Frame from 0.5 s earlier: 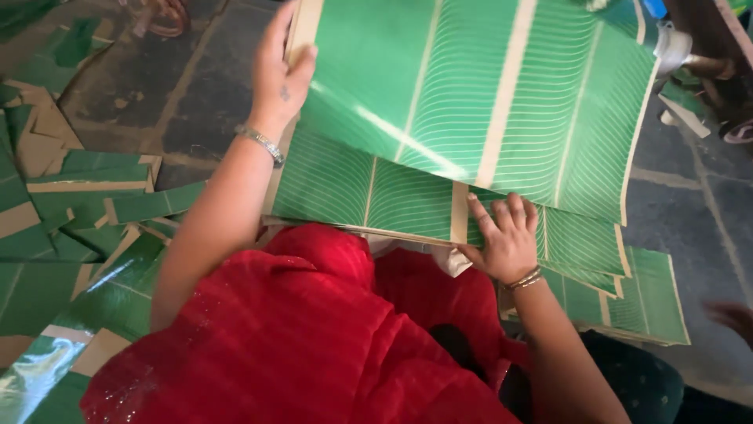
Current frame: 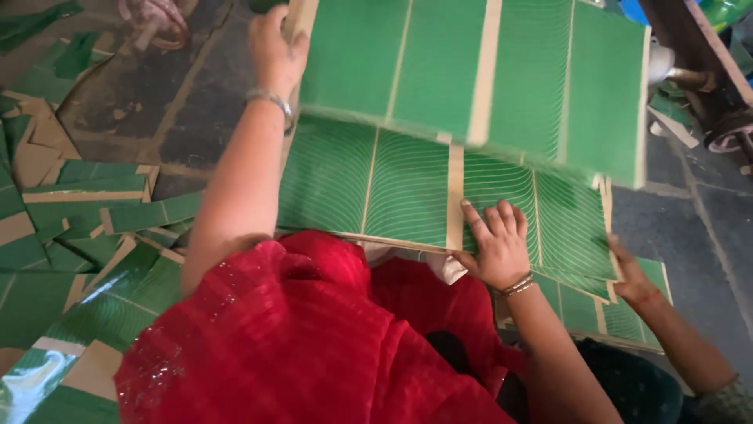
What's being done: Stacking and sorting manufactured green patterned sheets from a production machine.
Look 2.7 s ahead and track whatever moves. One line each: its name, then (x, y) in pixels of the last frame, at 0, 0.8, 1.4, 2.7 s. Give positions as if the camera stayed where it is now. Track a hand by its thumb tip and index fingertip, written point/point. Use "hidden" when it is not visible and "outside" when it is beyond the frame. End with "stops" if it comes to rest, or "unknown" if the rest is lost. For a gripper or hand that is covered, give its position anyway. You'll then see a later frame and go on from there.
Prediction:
green patterned sheet: (471, 73) (458, 39) (415, 147) (423, 207)
stack of green patterned sheets: (445, 198) (583, 236) (682, 372) hidden
left hand: (305, 34)/(286, 13) (342, 150)/(335, 136) (257, 149)/(247, 142) (264, 172)/(251, 146)
right hand: (452, 252)/(466, 201) (487, 261)/(511, 228) (463, 253)/(475, 212) (604, 255)/(597, 251)

